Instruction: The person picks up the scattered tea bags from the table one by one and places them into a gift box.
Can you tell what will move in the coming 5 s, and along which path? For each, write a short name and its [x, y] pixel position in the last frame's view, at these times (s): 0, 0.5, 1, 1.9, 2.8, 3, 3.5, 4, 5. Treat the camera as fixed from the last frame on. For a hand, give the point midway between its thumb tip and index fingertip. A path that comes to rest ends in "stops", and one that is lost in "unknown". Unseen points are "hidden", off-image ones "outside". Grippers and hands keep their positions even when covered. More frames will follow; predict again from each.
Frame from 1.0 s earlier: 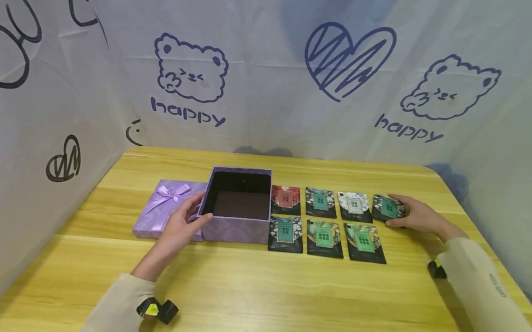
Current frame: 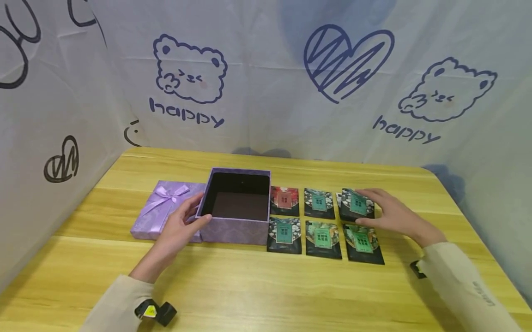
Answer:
teal and black tea bag: [357, 205] [337, 203] [323, 197] [289, 184] [252, 187] [245, 190] [236, 188] [231, 192] [229, 207]
right hand: [349, 203] [331, 202] [318, 197] [285, 184] [251, 186] [243, 188] [234, 187] [229, 189] [228, 194]

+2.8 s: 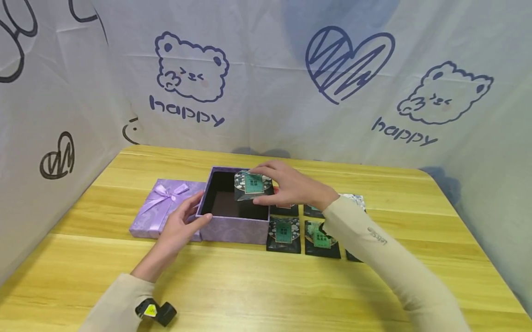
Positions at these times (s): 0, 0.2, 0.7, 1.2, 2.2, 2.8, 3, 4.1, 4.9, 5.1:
teal and black tea bag: [253, 186] [245, 189] [236, 187] [232, 190] [229, 206] stops
right hand: [251, 185] [244, 187] [234, 186] [229, 188] [228, 193] [235, 187] [243, 184] [302, 206] [343, 230] [349, 234]

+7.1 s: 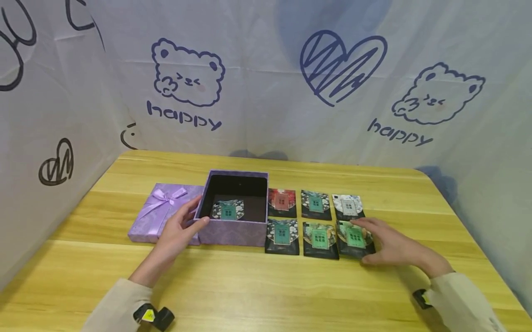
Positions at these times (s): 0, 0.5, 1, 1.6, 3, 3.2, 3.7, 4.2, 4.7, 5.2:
green and black tea bag: [356, 239] [337, 229] [322, 217] [307, 192] [246, 179] [238, 184] [230, 192] [231, 194] [230, 200] [232, 209]
right hand: [348, 236] [334, 226] [320, 215] [306, 191] [247, 179] [239, 185] [230, 193] [231, 194] [230, 200] [231, 201]

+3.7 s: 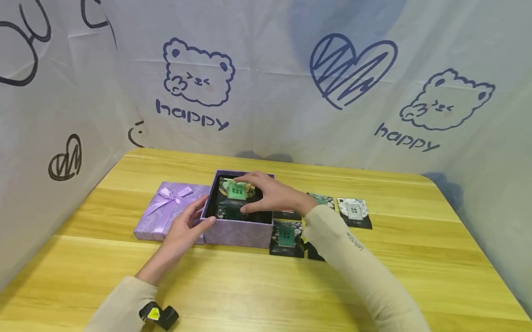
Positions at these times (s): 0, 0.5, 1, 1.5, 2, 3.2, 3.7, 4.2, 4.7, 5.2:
green and black tea bag: [237, 192] [237, 194] [236, 200] [238, 209] stops
right hand: [237, 193] [237, 194] [236, 200] [237, 201] [239, 194] [312, 195] [342, 199] [346, 210] stops

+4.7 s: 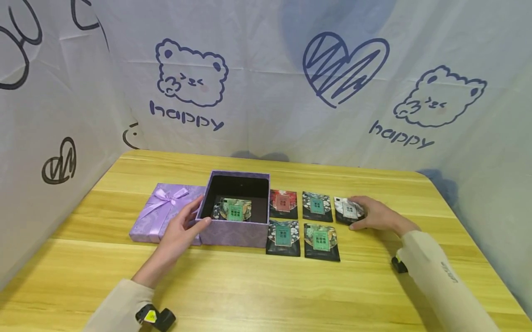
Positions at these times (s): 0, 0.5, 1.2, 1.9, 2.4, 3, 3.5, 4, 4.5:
white and black tea bag: [350, 211] [348, 209] [333, 207] [313, 202] [296, 190] [275, 179] [253, 180] [240, 188] [237, 194]
right hand: [341, 210] [339, 209] [325, 207] [307, 201] [291, 190] [270, 180] [249, 181] [238, 190] [234, 195]

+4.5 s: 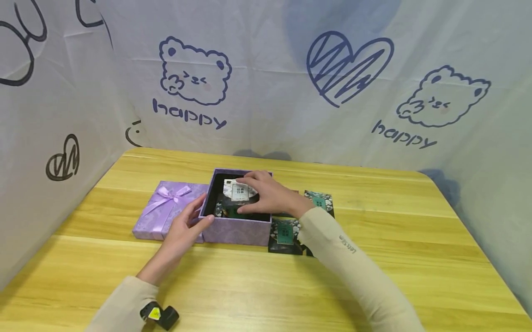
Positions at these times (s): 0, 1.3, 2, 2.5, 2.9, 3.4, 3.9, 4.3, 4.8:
white and black tea bag: [240, 193] [243, 209] stops
green and black tea bag: [309, 252] [309, 252] [309, 252] [309, 252] [309, 252] [334, 241] [333, 240] [334, 241] [334, 231]
right hand: [237, 194] [242, 194] [279, 201] [300, 216] [314, 231] [322, 237] [321, 240] [321, 240] [322, 230]

